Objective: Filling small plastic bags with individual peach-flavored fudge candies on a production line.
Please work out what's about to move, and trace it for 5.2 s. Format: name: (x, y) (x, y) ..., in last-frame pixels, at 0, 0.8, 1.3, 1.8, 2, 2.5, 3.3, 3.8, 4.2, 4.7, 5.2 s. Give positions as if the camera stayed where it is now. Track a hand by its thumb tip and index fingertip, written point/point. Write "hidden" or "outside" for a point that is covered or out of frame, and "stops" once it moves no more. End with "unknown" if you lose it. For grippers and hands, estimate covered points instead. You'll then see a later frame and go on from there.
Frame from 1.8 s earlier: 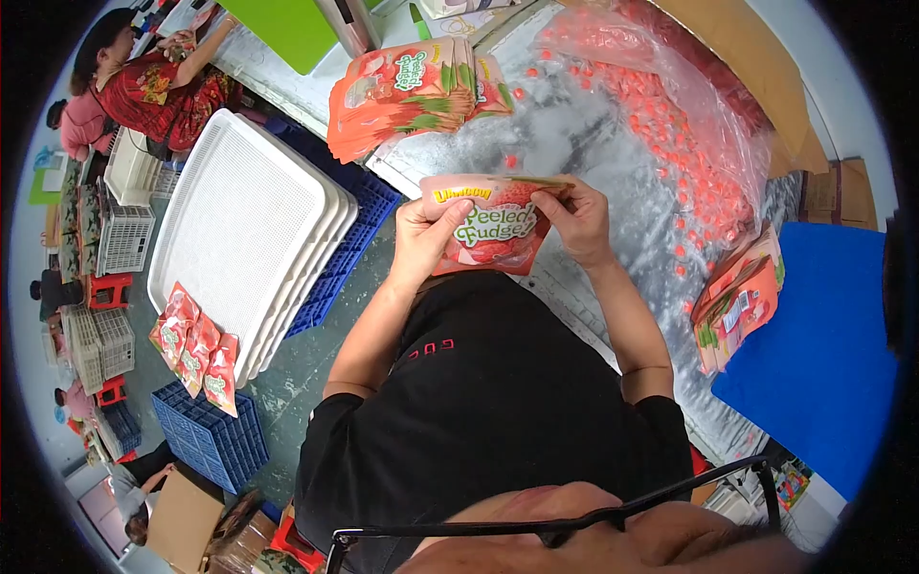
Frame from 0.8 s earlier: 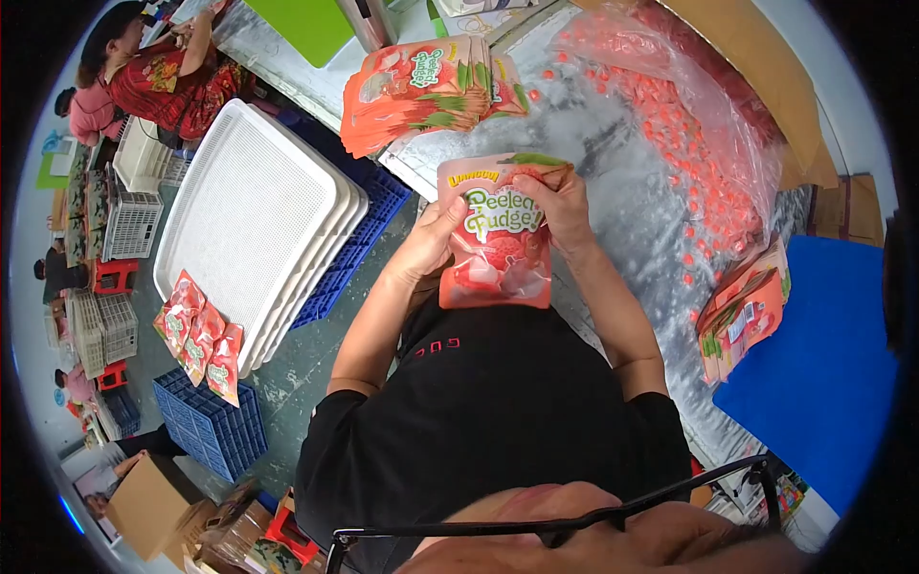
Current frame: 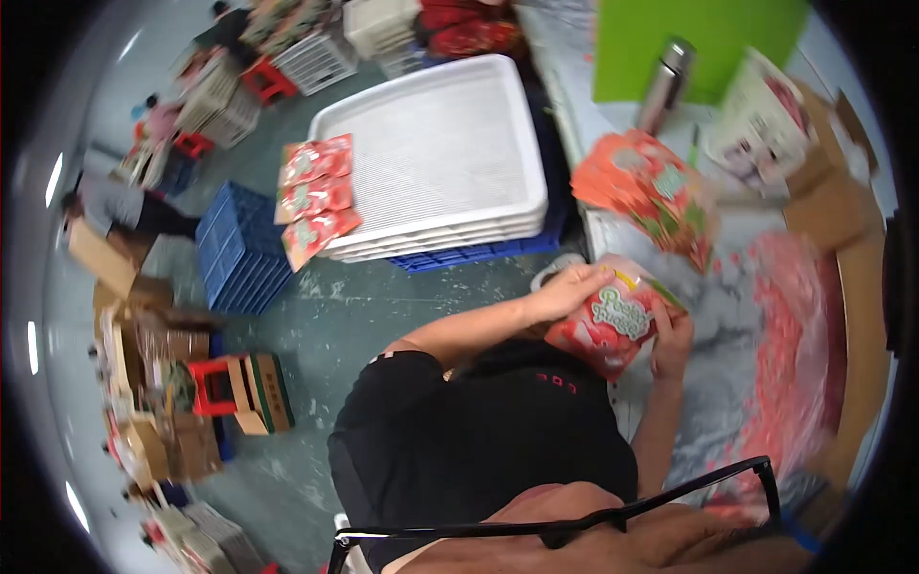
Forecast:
peach fudge pouch: (615, 319) (315, 148) (322, 129) stops
peach fudge pouch: (658, 178) (658, 178) (658, 178) (658, 178) (658, 178) (660, 179) (685, 200) (649, 332) (663, 330) (663, 352) (632, 369)
left hand: (611, 272)/(623, 292) (319, 141)/(289, 145) (369, 150)/(347, 142) (617, 233)/(625, 218) (695, 281)/(700, 264) (681, 193)/(663, 172) (687, 198)/(684, 187) (635, 344)/(632, 347) (644, 336)/(642, 334) (658, 367)/(659, 363) (592, 389)/(669, 384)
right hand: (652, 301)/(646, 297) (649, 293)/(645, 287) (682, 321)/(680, 314) (642, 333)/(662, 312) (652, 362)/(675, 345) (707, 423)/(730, 435) (705, 458)/(719, 471) (631, 373)/(640, 363) (623, 367)/(627, 361) (610, 363)/(623, 355) (607, 390)/(613, 389)

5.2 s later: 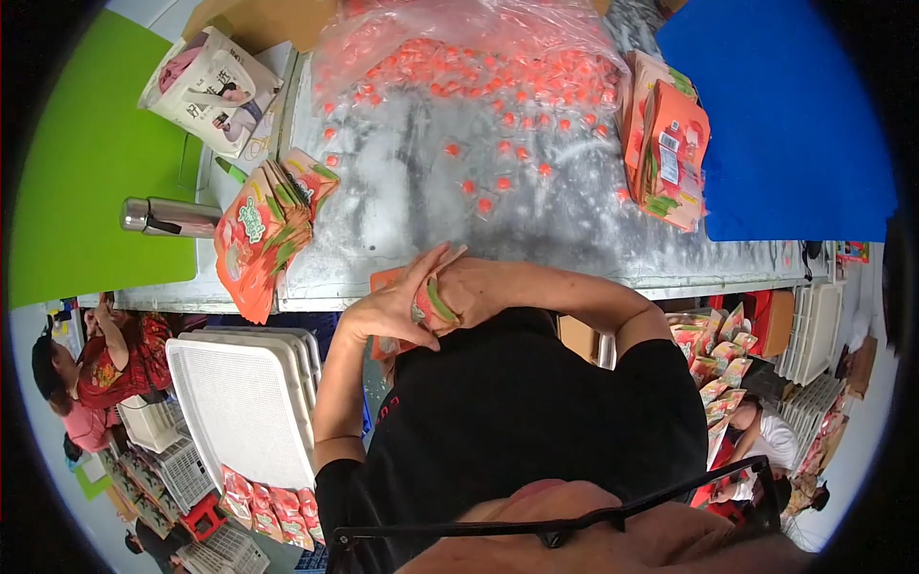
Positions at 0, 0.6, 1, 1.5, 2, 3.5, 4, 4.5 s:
peach fudge pouch: (409, 309) (397, 292) (389, 292) (389, 283) (387, 280) (355, 272) (365, 281) (365, 250)
handful of wrapped pink candies: (485, 187) (484, 184) (471, 177) (476, 173) (476, 173) (427, 191) (392, 222) (394, 239)
left hand: (432, 345)/(445, 244) (416, 316)/(397, 249) (415, 313)/(389, 252) (399, 302)/(378, 252) (411, 306)/(388, 252) (407, 269)/(356, 225) (430, 268)/(378, 217) (433, 248)/(376, 203)
right hand: (438, 325)/(440, 316) (468, 203)/(481, 155) (445, 198)/(450, 146) (510, 156)/(505, 145) (665, 163)/(673, 149) (426, 193)/(422, 188) (392, 232)/(390, 234) (392, 226)/(383, 220)

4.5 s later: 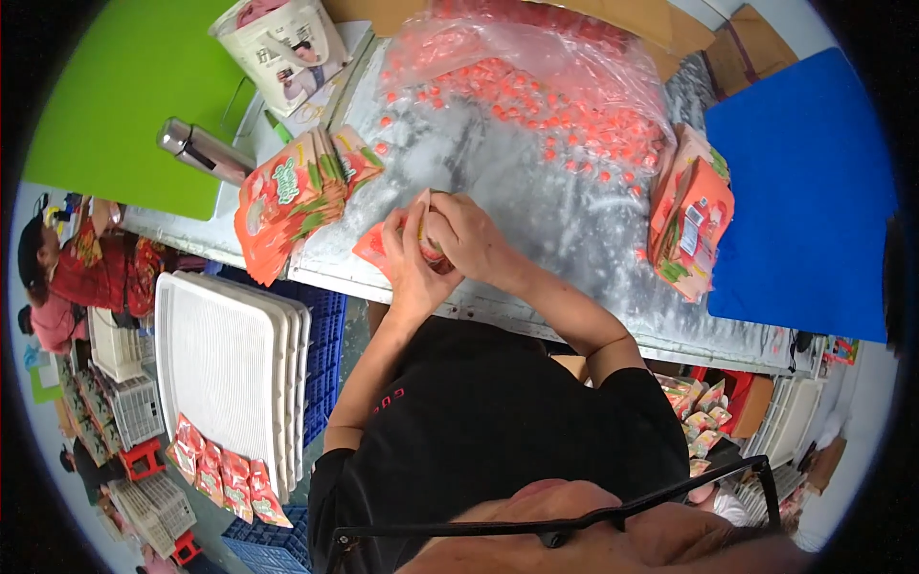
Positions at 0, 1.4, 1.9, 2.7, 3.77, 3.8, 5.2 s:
peach fudge pouch: (405, 241) (384, 264) (372, 264) (351, 270) (379, 260) stops
handful of wrapped pink candies: hidden (480, 200) (475, 200) (419, 208) (417, 230) (417, 231) hidden
left hand: (461, 259)/(424, 201) (413, 274)/(361, 227) (403, 272)/(349, 228) (385, 277)/(328, 242) (430, 263)/(375, 219) (430, 263)/(377, 219) (415, 276)/(349, 229)
right hand: (433, 226)/(425, 218) (490, 232)/(497, 196) (461, 236)/(469, 194) (427, 231)/(418, 192) (414, 210)/(406, 201) (412, 214)/(404, 204) (516, 171)/(498, 153)

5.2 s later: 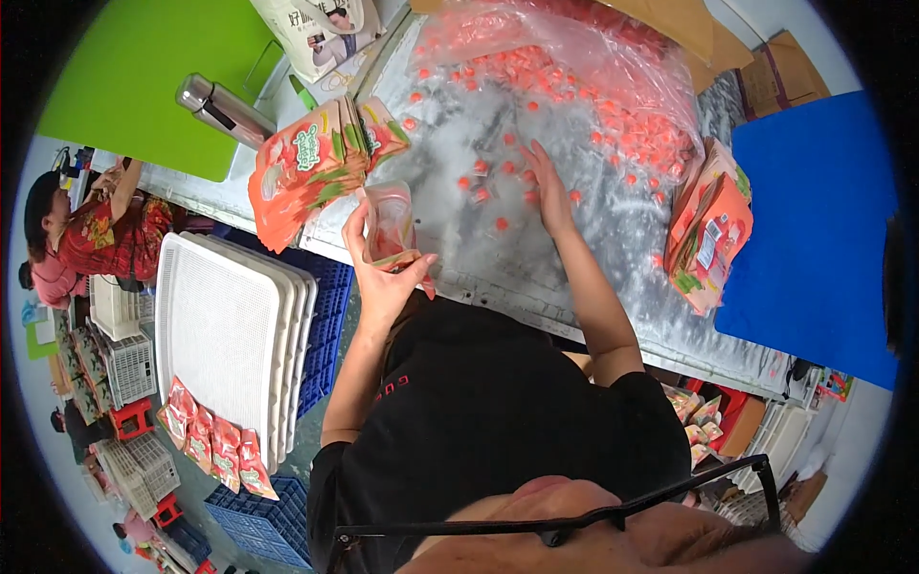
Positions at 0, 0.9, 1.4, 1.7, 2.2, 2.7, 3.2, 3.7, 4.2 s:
peach fudge pouch: (393, 238) (379, 244) (388, 241) (410, 232) (414, 230) (416, 219) (405, 260) (414, 265) (406, 266)
handful of wrapped pink candies: (503, 184) (482, 206) (462, 221) (473, 183) (453, 211) (419, 214) hidden hidden hidden
left hand: (433, 257)/(370, 202) (419, 263)/(351, 212) (426, 262)/(363, 208) (457, 256)/(403, 194) (463, 249)/(414, 193) (466, 231)/(383, 187) (425, 285)/(382, 194) (439, 291)/(432, 231) (415, 269)/(409, 222)
right hand: (544, 162)/(526, 143) (468, 244)/(465, 204) (440, 227)/(444, 219) (487, 143)/(476, 151) (443, 175)/(439, 167) (437, 196)/(423, 176) (448, 270)/(429, 257) (445, 273)/(429, 266) (441, 266)/(427, 264)

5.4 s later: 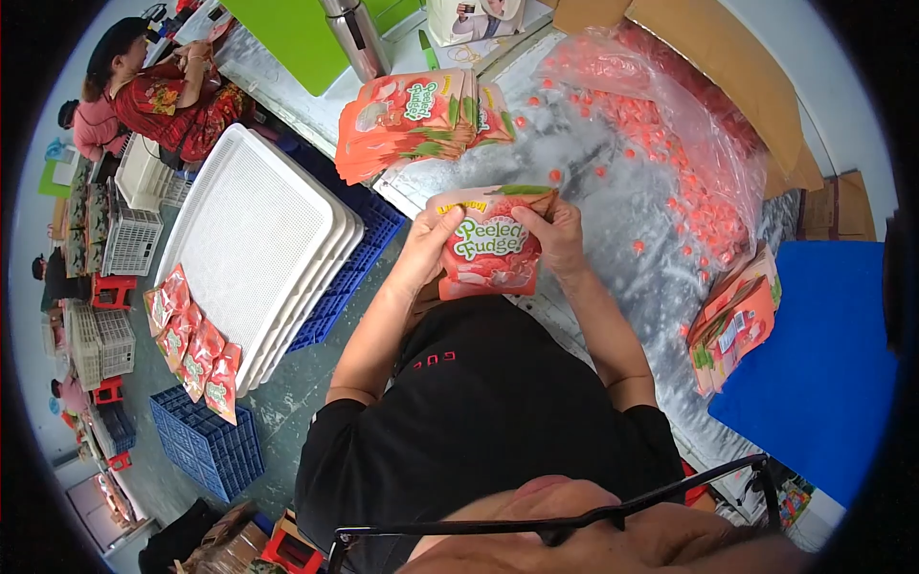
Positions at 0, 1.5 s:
peach fudge pouch: (491, 243) (238, 292)
left hand: (457, 208)/(477, 201) (207, 324)/(211, 308)
right hand: (514, 212)/(507, 201) (442, 161)/(432, 158)

